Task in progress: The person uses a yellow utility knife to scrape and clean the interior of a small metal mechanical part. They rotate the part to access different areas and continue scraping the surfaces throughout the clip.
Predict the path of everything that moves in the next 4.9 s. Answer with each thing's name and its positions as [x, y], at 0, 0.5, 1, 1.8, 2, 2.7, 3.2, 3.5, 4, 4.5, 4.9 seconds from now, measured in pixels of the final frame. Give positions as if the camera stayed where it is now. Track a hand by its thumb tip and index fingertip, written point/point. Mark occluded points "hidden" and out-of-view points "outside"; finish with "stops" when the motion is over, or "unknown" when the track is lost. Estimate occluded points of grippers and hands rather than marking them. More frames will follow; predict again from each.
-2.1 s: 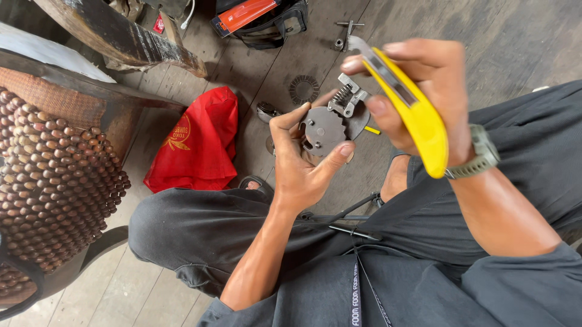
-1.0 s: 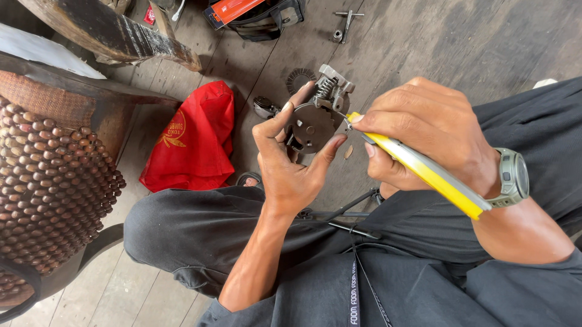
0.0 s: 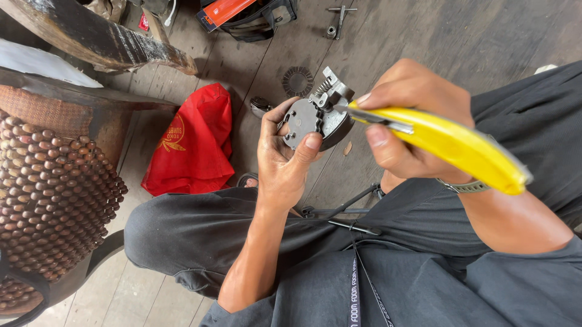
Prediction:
yellow utility knife: [440, 139] [391, 119] [367, 69] [361, 84] [363, 63] [358, 56] [360, 54] [369, 62] [369, 92] [383, 88] [355, 104]
round metal mechanism with spring lever: [316, 116] [320, 127] [327, 132] [325, 135] [327, 136] [329, 140] [326, 141] stops
left hand: [316, 135]/[298, 104] [316, 129]/[307, 107] [317, 128]/[317, 110] [314, 130]/[315, 113] [316, 132]/[316, 113] [313, 131]/[320, 117] [310, 129]/[318, 119] stops
right hand: [369, 125]/[364, 103] [341, 114]/[340, 99] [333, 103]/[354, 111] [334, 107]/[337, 105] [334, 103]/[351, 111] [333, 85]/[341, 104] [332, 94]/[344, 108] [339, 83]/[341, 98] [329, 111]/[339, 111] [334, 114]/[343, 116] [332, 119]/[335, 117]

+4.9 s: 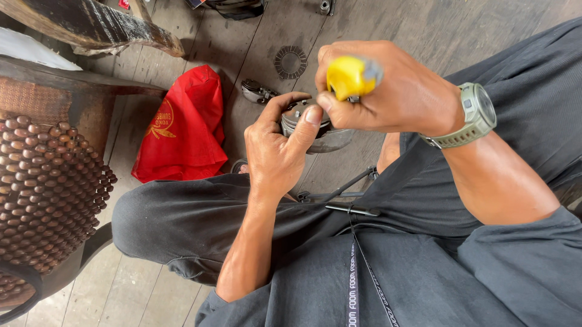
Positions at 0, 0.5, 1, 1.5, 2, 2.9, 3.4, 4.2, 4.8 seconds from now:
yellow utility knife: [350, 77] [351, 82] [443, 51] [396, 141] [388, 146] [429, 103] [390, 56] [404, 30] [420, 24]
round metal mechanism with spring lever: [316, 123] [314, 122] [311, 113] [291, 110] [285, 112] [299, 118] [322, 82] [344, 60] [357, 57]
left hand: [314, 111]/[306, 99] [315, 111]/[304, 98] [319, 118]/[285, 91] [328, 132]/[259, 97] [331, 141]/[256, 106] [306, 161]/[271, 107] [316, 105]/[298, 71] [344, 80]/[324, 46] [350, 81]/[331, 45]
right hand: [326, 95]/[329, 92] [324, 94]/[328, 93] [352, 70]/[348, 65] [346, 127]/[342, 104] [345, 131]/[338, 108] [375, 91]/[379, 61] [356, 37]/[355, 11] [376, 7]/outside outside

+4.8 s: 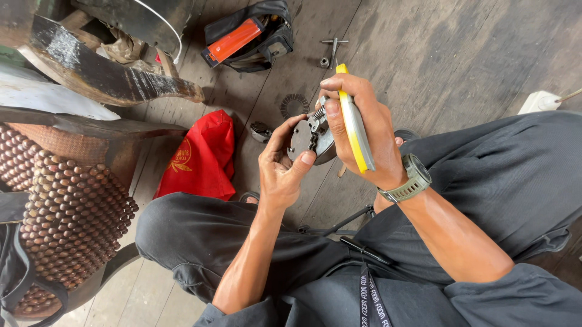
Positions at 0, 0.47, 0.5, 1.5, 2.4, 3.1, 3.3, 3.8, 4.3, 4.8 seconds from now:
yellow utility knife: [353, 121] [407, 136] [409, 139] [340, 158] [369, 129] [346, 163] [337, 170] [338, 159] [315, 184] [320, 195]
round metal mechanism with spring lever: [314, 136] [307, 130] [304, 128] [290, 139] [304, 141] [289, 137] [283, 137] [279, 142] [275, 142] [275, 151]
left hand: [311, 152]/[302, 119] [303, 143]/[291, 119] [302, 142]/[288, 120] [303, 157]/[276, 130] [278, 142]/[294, 131] [278, 146]/[275, 133] [276, 148]/[267, 132] [278, 154]/[266, 140] [273, 153]/[261, 142] [276, 163]/[260, 151]
right hand: [331, 105]/[328, 87] [362, 118]/[347, 94] [365, 120]/[349, 102] [303, 151]/[304, 133] [323, 132]/[322, 134] [302, 156]/[310, 137] [296, 164]/[301, 144] [299, 151]/[302, 138] [288, 168]/[289, 153] [298, 178]/[296, 163]

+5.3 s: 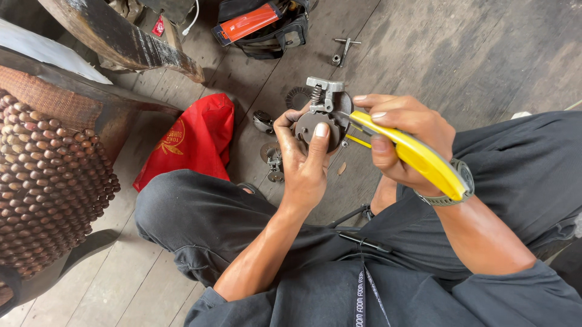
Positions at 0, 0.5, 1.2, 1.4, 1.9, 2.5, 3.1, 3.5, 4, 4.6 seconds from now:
yellow utility knife: [411, 152] [424, 147] [443, 141] [466, 147] [516, 123] [469, 130] [443, 120] [443, 122] [456, 124] [429, 152]
round metal mechanism with spring lever: [323, 121] [324, 119] [341, 120] [352, 128] [368, 137] [334, 130] [330, 126] [333, 122] [327, 121] [328, 124]
left hand: [320, 130]/[304, 117] [321, 128]/[305, 118] [341, 128]/[323, 113] [353, 134]/[335, 118] [372, 147]/[355, 110] [336, 138]/[334, 108] [332, 133]/[328, 102] [342, 129]/[331, 97] [341, 129]/[314, 95] [342, 136]/[316, 93]
right hand: [379, 137]/[380, 122] [388, 128]/[388, 120] [402, 133]/[395, 129] [427, 130]/[424, 120] [499, 109]/[481, 95] [428, 113]/[433, 97] [408, 108]/[411, 93] [405, 111]/[408, 98] [426, 113]/[418, 94] [381, 137]/[388, 118]

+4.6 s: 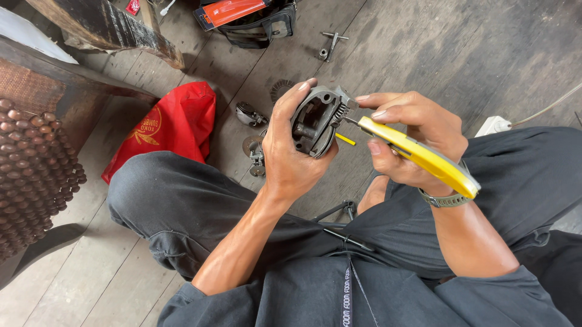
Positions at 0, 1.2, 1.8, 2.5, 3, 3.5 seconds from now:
yellow utility knife: [418, 154] [423, 162] [412, 166] [398, 156] [414, 149] [424, 125]
round metal mechanism with spring lever: [316, 121] [315, 124] [317, 125] [323, 127] [325, 129] [326, 131]
left hand: [329, 134]/[305, 88] [328, 139]/[305, 89] [326, 139]/[308, 92] [325, 132]/[313, 91] [329, 138]/[319, 104] [322, 150]/[325, 99]
right hand: [371, 137]/[379, 118] [377, 134]/[387, 128] [369, 139]/[378, 133] [356, 130]/[367, 123] [370, 121]/[377, 125] [375, 113]/[383, 110]

